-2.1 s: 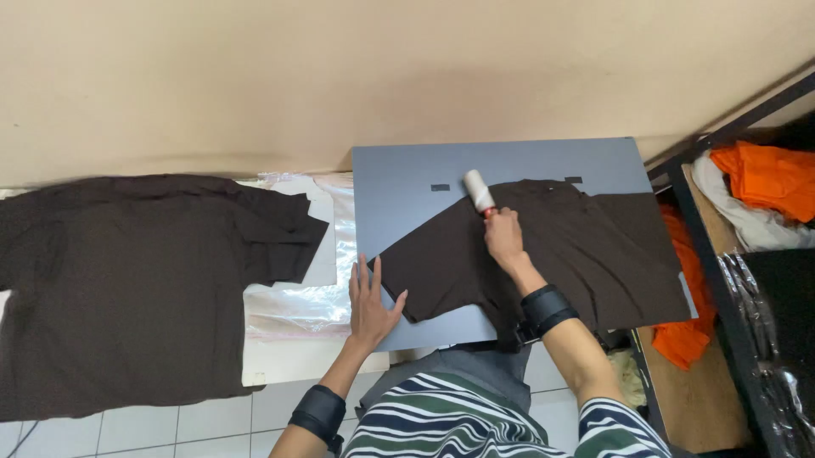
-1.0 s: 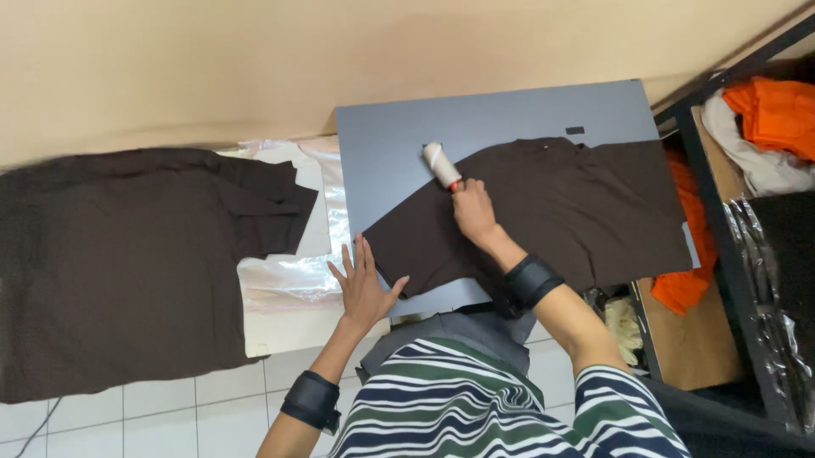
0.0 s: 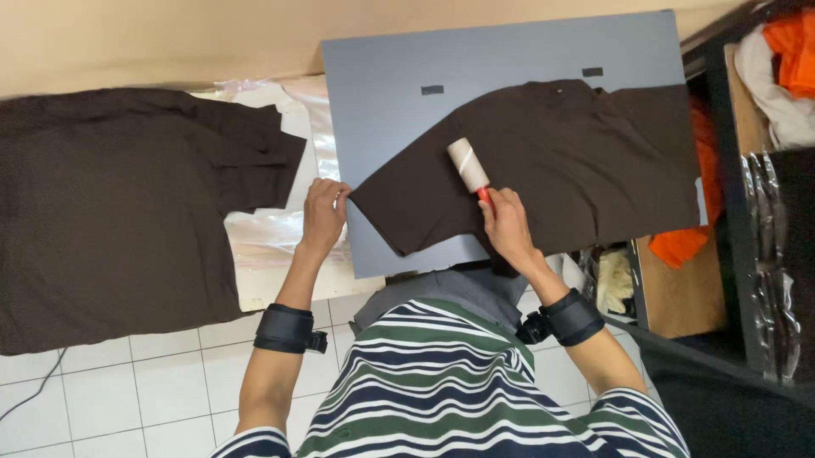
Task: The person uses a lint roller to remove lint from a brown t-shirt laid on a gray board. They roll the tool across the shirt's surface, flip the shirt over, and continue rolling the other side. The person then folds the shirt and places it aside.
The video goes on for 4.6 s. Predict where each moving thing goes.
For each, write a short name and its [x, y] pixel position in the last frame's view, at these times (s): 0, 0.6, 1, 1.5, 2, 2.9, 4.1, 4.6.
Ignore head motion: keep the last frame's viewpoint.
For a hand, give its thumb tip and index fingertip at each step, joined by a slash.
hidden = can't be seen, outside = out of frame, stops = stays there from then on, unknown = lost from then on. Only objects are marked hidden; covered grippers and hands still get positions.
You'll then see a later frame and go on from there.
lint roller with red handle: [472, 173] [458, 201] [469, 206] [469, 200] [470, 213] [463, 216] [398, 305] [394, 295]
left hand: [345, 193]/[347, 190] [421, 265]/[400, 257] [410, 251]/[405, 255] [417, 254]/[398, 238] [411, 251]/[403, 245] [410, 251]/[383, 241] [401, 257]/[391, 258] [396, 255]/[387, 246]
right hand: [482, 202]/[486, 191] [470, 229]/[475, 218] [480, 230]/[481, 222] [481, 228]/[486, 219] [465, 246]/[484, 234] [472, 242]/[478, 235] [423, 285]/[422, 276] [420, 277]/[418, 267]

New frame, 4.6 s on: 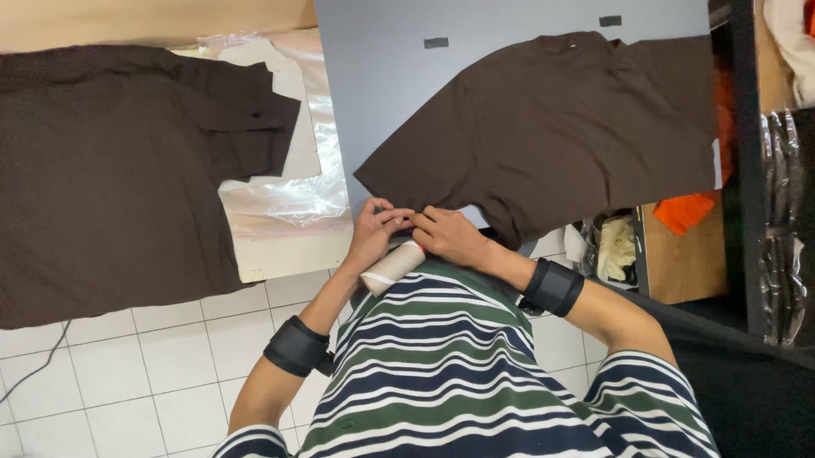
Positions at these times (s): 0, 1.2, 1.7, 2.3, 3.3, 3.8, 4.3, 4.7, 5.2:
lint roller with red handle: [399, 262] [411, 270] [471, 174] [483, 175] [463, 177] [435, 207] [435, 207] [445, 196] [448, 192]
left hand: [399, 221]/[390, 212] [364, 178]/[369, 172] [426, 237]/[415, 228] [415, 227]/[408, 233] [406, 231]/[402, 215] [412, 221]/[382, 175] [404, 224]/[372, 171] [409, 240]/[371, 172] [396, 192]/[386, 168]
right hand: [425, 243]/[422, 234] [438, 260]/[432, 249] [485, 200]/[486, 197] [476, 206]/[496, 204] [480, 202]/[482, 197] [453, 231]/[457, 219] [454, 230]/[461, 224] [458, 224]/[468, 220] [464, 216]/[469, 212]

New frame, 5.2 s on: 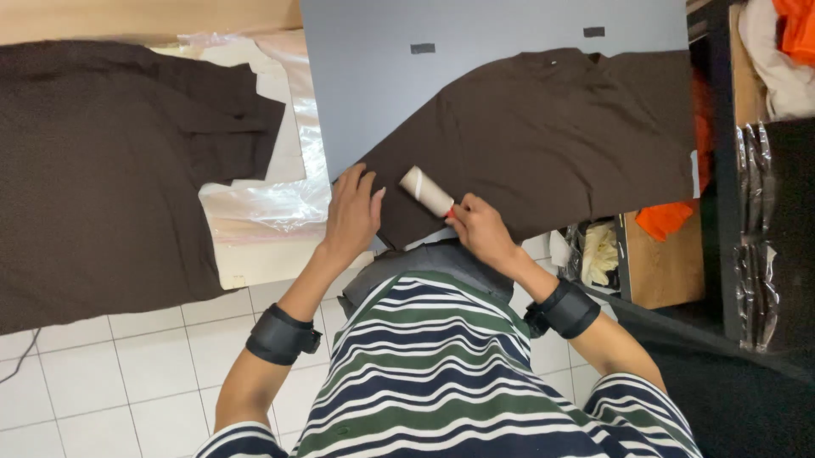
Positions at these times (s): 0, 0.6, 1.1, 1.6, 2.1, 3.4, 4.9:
lint roller with red handle: [433, 197] [463, 126] [439, 142] [405, 161] [452, 110] [383, 172] [434, 179]
brown t-shirt: [532, 146] [532, 146] [532, 146] [532, 146] [532, 146] [541, 154] [553, 149]
left hand: [381, 196]/[371, 172] [413, 228]/[361, 167] [411, 240]/[355, 170] [403, 244]/[346, 171] [398, 247]/[336, 171] [340, 186]/[341, 188] [352, 178]/[334, 156]
right hand: [449, 221]/[454, 217] [474, 150]/[482, 148] [451, 166]/[460, 162] [419, 186]/[426, 178] [458, 139]/[470, 136] [407, 194]/[413, 183] [457, 200]/[458, 191]

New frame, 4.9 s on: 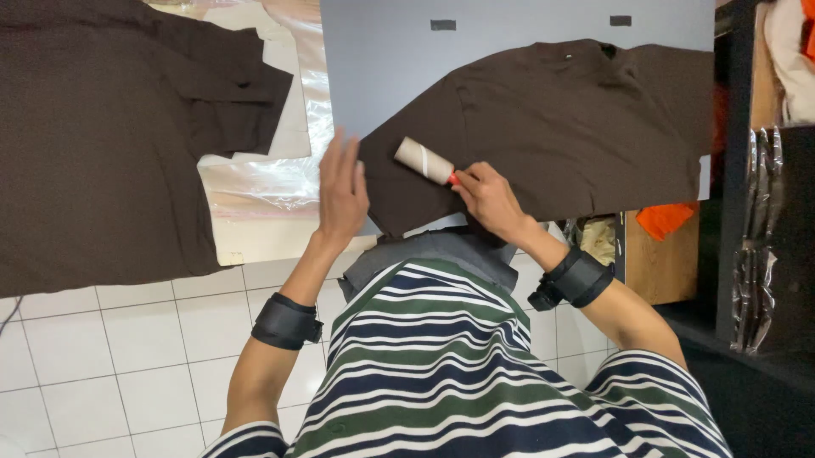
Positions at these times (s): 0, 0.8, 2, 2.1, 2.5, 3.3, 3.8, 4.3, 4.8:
lint roller with red handle: [432, 165] [444, 197] [439, 188] [437, 182] [455, 134] [427, 139] [396, 164] [500, 77] [543, 68]
left hand: [349, 160]/[331, 136] [406, 197]/[392, 146] [409, 243]/[372, 152] [416, 216]/[370, 146] [413, 231]/[366, 148] [408, 235]/[365, 150] [407, 233]/[360, 150] [408, 237]/[363, 153] [410, 240]/[367, 157]
right hand: [454, 189]/[456, 179] [462, 223]/[464, 212] [464, 207]/[464, 192] [464, 199]/[463, 187] [472, 161]/[481, 158] [443, 168]/[450, 164] [418, 185]/[425, 181] [504, 110]/[515, 106] [543, 96]/[552, 94]

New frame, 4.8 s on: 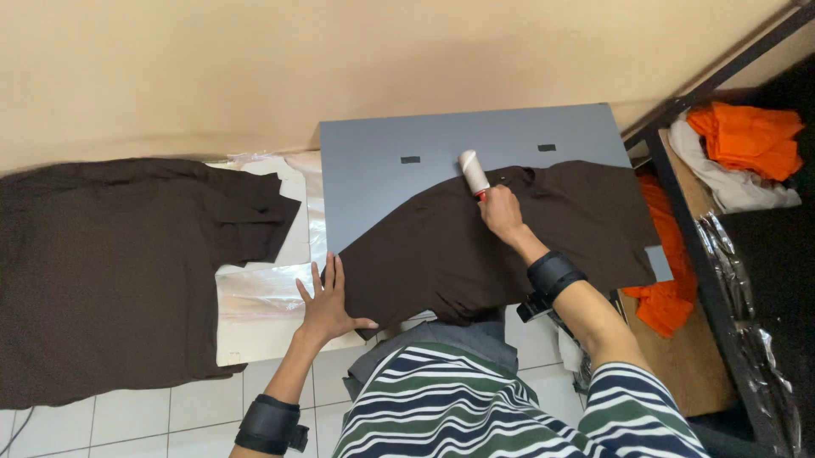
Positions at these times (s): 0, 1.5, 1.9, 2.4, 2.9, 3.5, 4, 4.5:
lint roller with red handle: [476, 178] [421, 189] [473, 164] [468, 214] [612, 128] [619, 93] stops
brown t-shirt: [497, 248] [497, 248] [497, 248] [497, 248] [497, 248] [497, 248] [516, 261] [505, 264]
left hand: [375, 330]/[334, 258] [396, 272]/[369, 234] [402, 270]/[362, 231] [414, 204]/[397, 183] [478, 242]/[451, 208] [441, 230]/[444, 213] [438, 220]/[435, 214] [427, 227]/[423, 228]
right hand: [480, 199]/[488, 197] [430, 213]/[437, 211] [480, 188]/[486, 187] [480, 231]/[475, 221] [608, 140]/[614, 135] [613, 95]/[638, 80] [596, 208]/[596, 190] [596, 200]/[598, 204]

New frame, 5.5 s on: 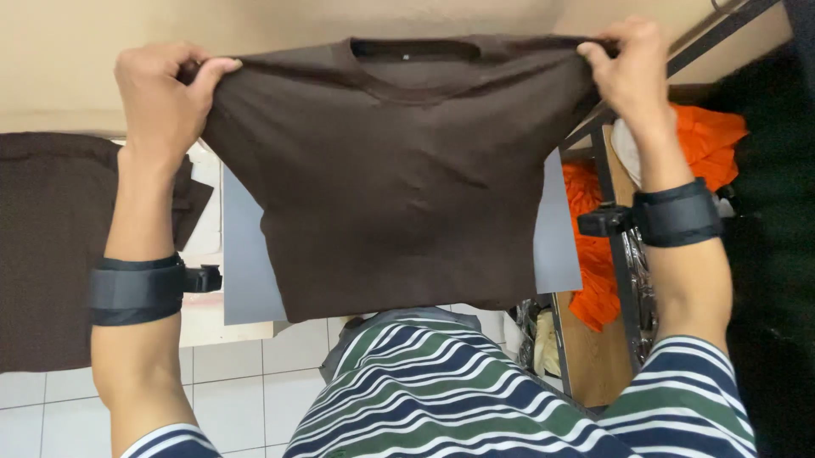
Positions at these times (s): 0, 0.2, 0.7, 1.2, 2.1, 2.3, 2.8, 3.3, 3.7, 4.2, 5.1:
brown t-shirt: [405, 184] [405, 205] [396, 211] [387, 204] [391, 201] [385, 193] [390, 196] [379, 175] [376, 176] [384, 189] [384, 202]
left hand: [220, 69]/[206, 69] [264, 113]/[246, 110] [276, 161]/[264, 173] [268, 213]/[261, 229] [264, 189]/[250, 196] [276, 206]/[256, 202] [316, 240]/[301, 213] [289, 182]/[278, 154] [294, 158]/[275, 129] [311, 261]/[279, 223] [321, 180]/[300, 133]
right hand: [591, 54]/[597, 42] [531, 86]/[535, 77] [494, 133]/[500, 132] [494, 173]/[503, 186] [508, 153]/[526, 144] [501, 175]/[510, 161] [469, 228]/[478, 196] [448, 172]/[459, 135] [446, 151]/[456, 117] [463, 244]/[483, 216] [472, 276]/[500, 252]

